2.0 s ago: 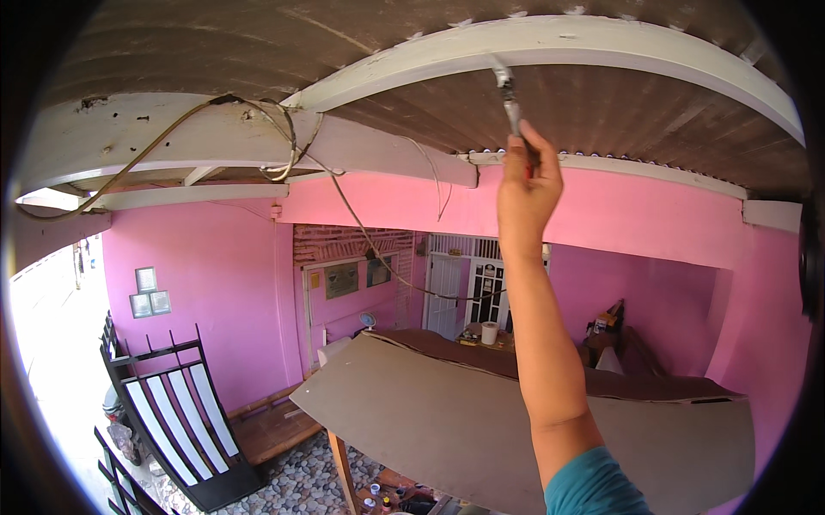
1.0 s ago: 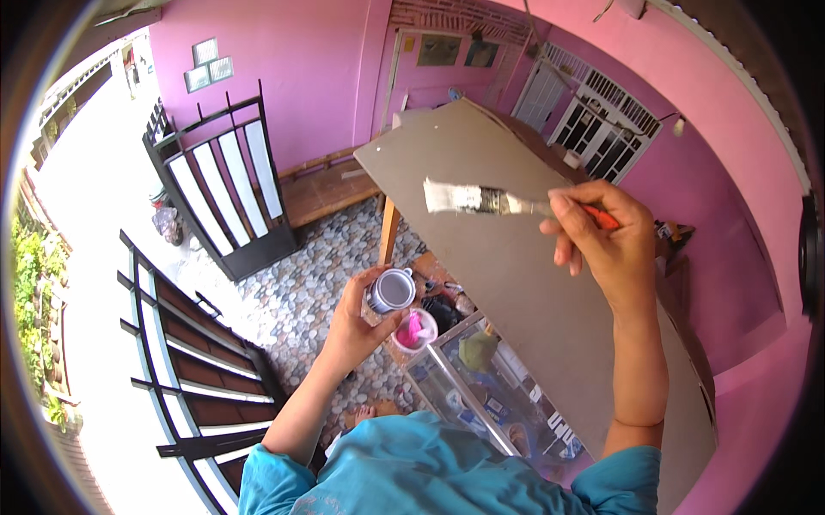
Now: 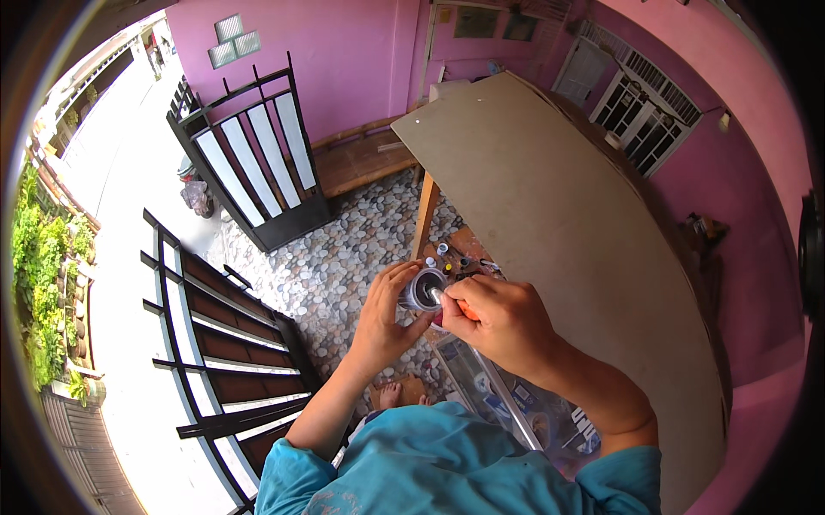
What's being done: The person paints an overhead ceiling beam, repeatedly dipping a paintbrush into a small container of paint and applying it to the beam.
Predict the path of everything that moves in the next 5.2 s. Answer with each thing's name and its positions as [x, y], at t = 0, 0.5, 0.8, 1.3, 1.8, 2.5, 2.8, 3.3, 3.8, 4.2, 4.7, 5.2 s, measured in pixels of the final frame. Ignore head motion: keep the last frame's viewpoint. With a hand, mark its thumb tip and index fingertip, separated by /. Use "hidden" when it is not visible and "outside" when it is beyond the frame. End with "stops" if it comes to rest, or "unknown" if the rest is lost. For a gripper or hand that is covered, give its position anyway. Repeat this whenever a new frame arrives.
paintbrush with orange handle: [442, 297] [497, 283] [494, 285] [505, 261] hidden hidden hidden hidden hidden hidden hidden hidden
small plastic paint cup: [424, 290] [425, 281] [432, 276] [423, 264] [386, 286] [376, 294] [383, 295] [380, 297] [377, 300] [369, 298] [360, 297] [374, 296]
left hand: [432, 313]/[419, 269] [438, 304]/[418, 258] [444, 301]/[422, 253] [439, 291]/[412, 245] [401, 307]/[376, 263] [390, 315]/[365, 276] [393, 318]/[369, 277] [393, 316]/[371, 276] [391, 320]/[368, 279] [382, 316]/[356, 277] [375, 315]/[349, 281] [385, 315]/[364, 278]
right hand: [452, 300]/[466, 298] [524, 273]/[519, 278] [531, 283]/[521, 288] [538, 279]/[521, 275] [704, 2]/outside unknown

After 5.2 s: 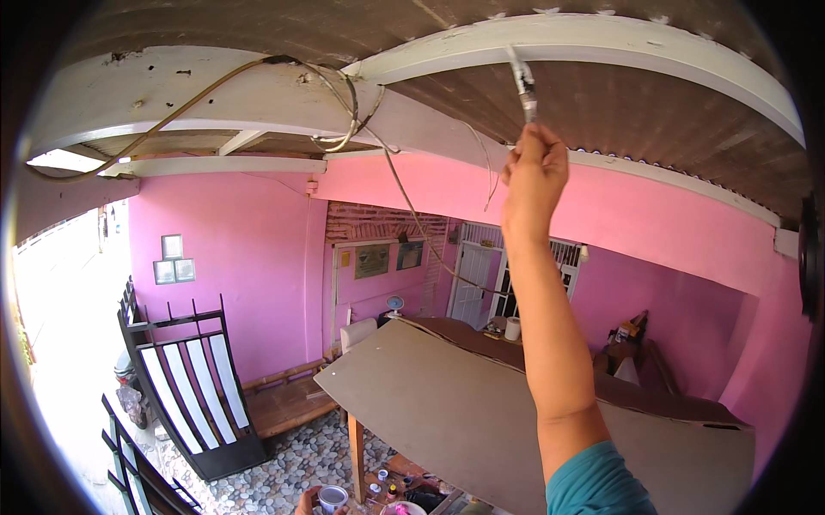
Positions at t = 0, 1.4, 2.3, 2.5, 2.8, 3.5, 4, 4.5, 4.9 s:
paintbrush with orange handle: [530, 108] [645, 122] [635, 119] [574, 136] [443, 315] [403, 464] [363, 470] [325, 465] [286, 486]
small plastic paint cup: [331, 500] [363, 495] [375, 501] [377, 502] [349, 505] [345, 511] [309, 514] [281, 499] [273, 498]
left hand: [344, 512]/[320, 488] [372, 512]/[352, 485] [387, 513]/[368, 486] outside/[369, 489] outside/[341, 493] outside/[328, 497] outside/[295, 501] [301, 513]/[265, 484] [293, 513]/[254, 483]
right hand: [519, 124]/[519, 126] [638, 143]/[634, 147] [629, 137]/[629, 140] [581, 156]/[578, 160] [461, 332]/[455, 322] [425, 451]/[418, 453] [381, 459]/[375, 460] [344, 456]/[340, 453] [293, 486]/[293, 477]

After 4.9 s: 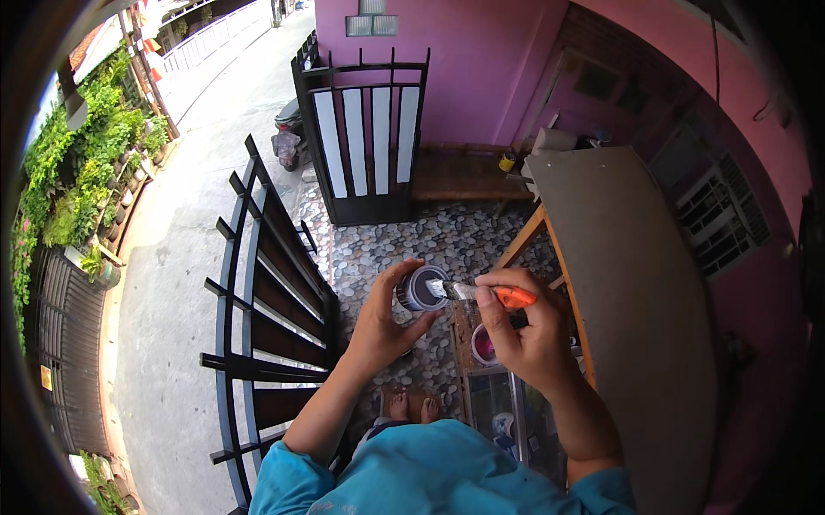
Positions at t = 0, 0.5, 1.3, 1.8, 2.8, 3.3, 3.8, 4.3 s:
paintbrush with orange handle: [472, 292] [476, 290] [525, 253] [723, 40] hidden hidden hidden hidden
small plastic paint cup: [424, 288] [439, 284] [465, 262] [422, 277] [378, 310] [376, 314] [374, 315] [387, 314]
left hand: [435, 314]/[413, 261] [446, 309]/[431, 257] [476, 290]/[447, 234] [437, 300]/[404, 254] [393, 328]/[364, 292] [388, 331]/[359, 296] [387, 330]/[361, 296] [401, 330]/[375, 290]
right hand: [483, 295]/[490, 282] [484, 295]/[490, 282] [561, 252]/[548, 255] [754, 78]/[736, 67] unknown

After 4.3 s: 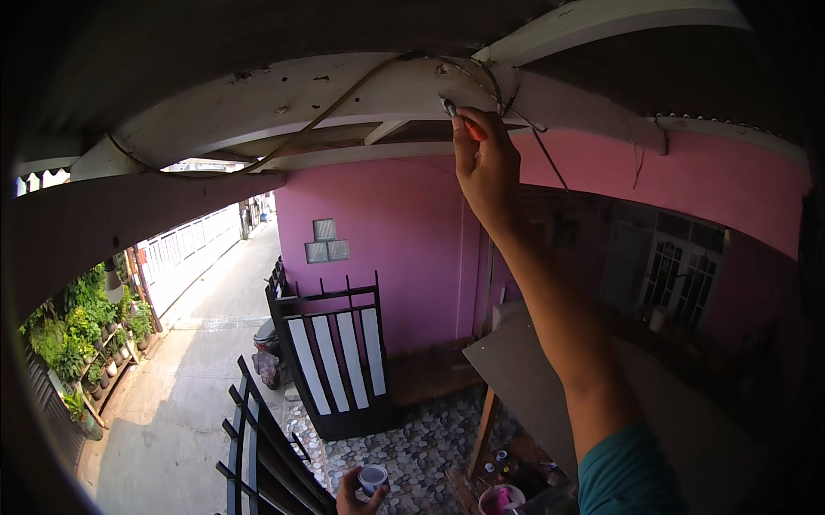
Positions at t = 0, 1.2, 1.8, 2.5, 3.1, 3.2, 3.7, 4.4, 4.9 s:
paintbrush with orange handle: [458, 116] [456, 91] [447, 86] [405, 90] [493, 118] [479, 116] [489, 125] [443, 100] [370, 70]
left hand: [386, 490]/[360, 465] [376, 494]/[353, 474] [380, 494]/[356, 475] [384, 496]/[360, 474] [382, 494]/[364, 474] [383, 495]/[366, 474] [383, 497]/[366, 477] [386, 500]/[359, 478] [380, 500]/[352, 480]
right hand: [457, 126]/[466, 115] [454, 110]/[459, 95] [446, 99]/[449, 84] [405, 113]/[410, 101] [473, 130]/[481, 123] [471, 128]/[480, 121] [476, 137]/[485, 121] [451, 101]/[445, 101] [369, 50]/[380, 51]

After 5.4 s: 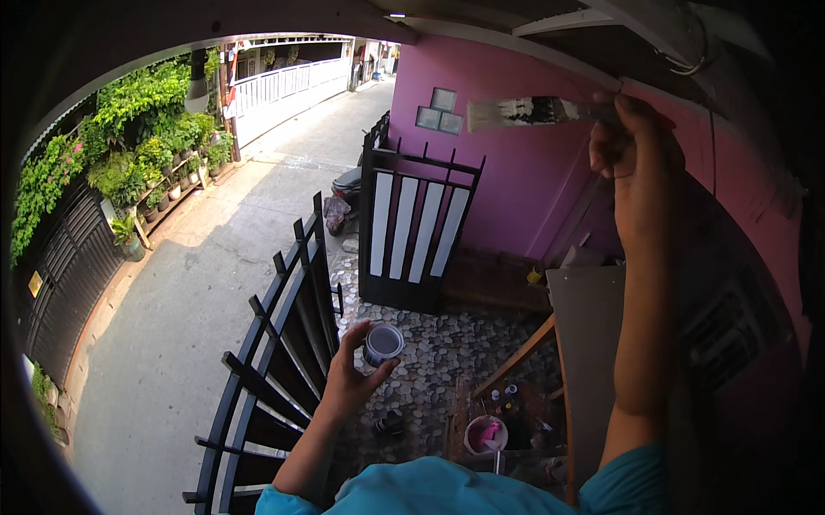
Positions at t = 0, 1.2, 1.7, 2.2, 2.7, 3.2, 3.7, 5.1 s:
paintbrush with orange handle: [576, 111] [447, 328] [466, 327] [518, 255] outside outside outside outside
small plastic paint cup: [382, 345] [395, 345] [407, 334] [412, 315] [373, 348] [367, 354] [366, 354] [374, 353]
left hand: [394, 367]/[367, 323] [406, 366]/[375, 314] [418, 357]/[384, 302] [426, 337]/[389, 279] [391, 364]/[349, 317] [385, 370]/[344, 327] [383, 370]/[347, 329] [390, 370]/[361, 332]
right hand: [630, 102]/[602, 102] [462, 320]/[453, 326] [495, 323]/[482, 326] [546, 261]/[534, 260] outside outside outside outside

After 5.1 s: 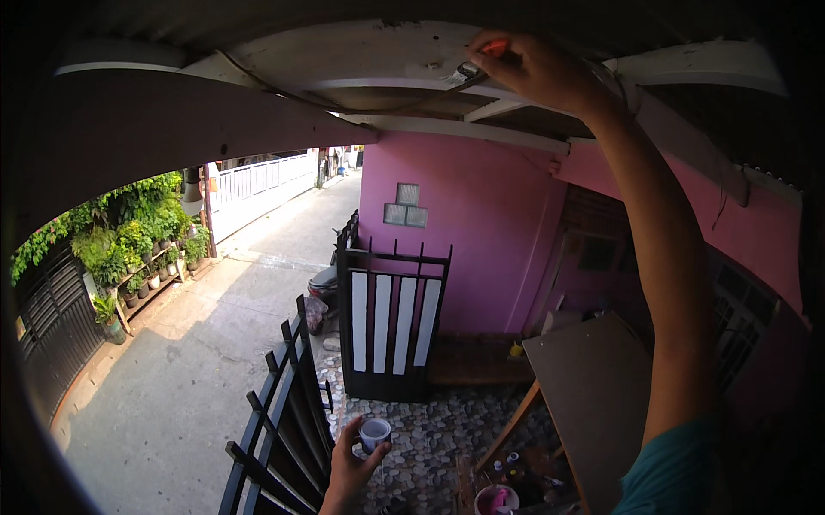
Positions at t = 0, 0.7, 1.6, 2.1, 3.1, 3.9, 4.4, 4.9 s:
paintbrush with orange handle: [474, 67] [496, 124] [532, 97] [500, 46] [367, 35] [351, 29] [398, 22] hidden
small plastic paint cup: [374, 435] [381, 437] [379, 445] [371, 449] [361, 450] [357, 458] [360, 459] [350, 463]
left hand: [391, 448]/[359, 418] [396, 449]/[367, 419] [386, 456]/[365, 426] [379, 459]/[357, 432] [373, 461]/[348, 434] [368, 469]/[341, 443] [372, 468]/[346, 442] [362, 474]/[336, 449]
right hand: [476, 57]/[473, 52] [509, 127]/[506, 117] [552, 98]/[543, 98] [519, 44]/[513, 50] [379, 28]/[383, 31] [361, 21]/[369, 23] [412, 14]/[419, 21] [411, 26]/[427, 27]

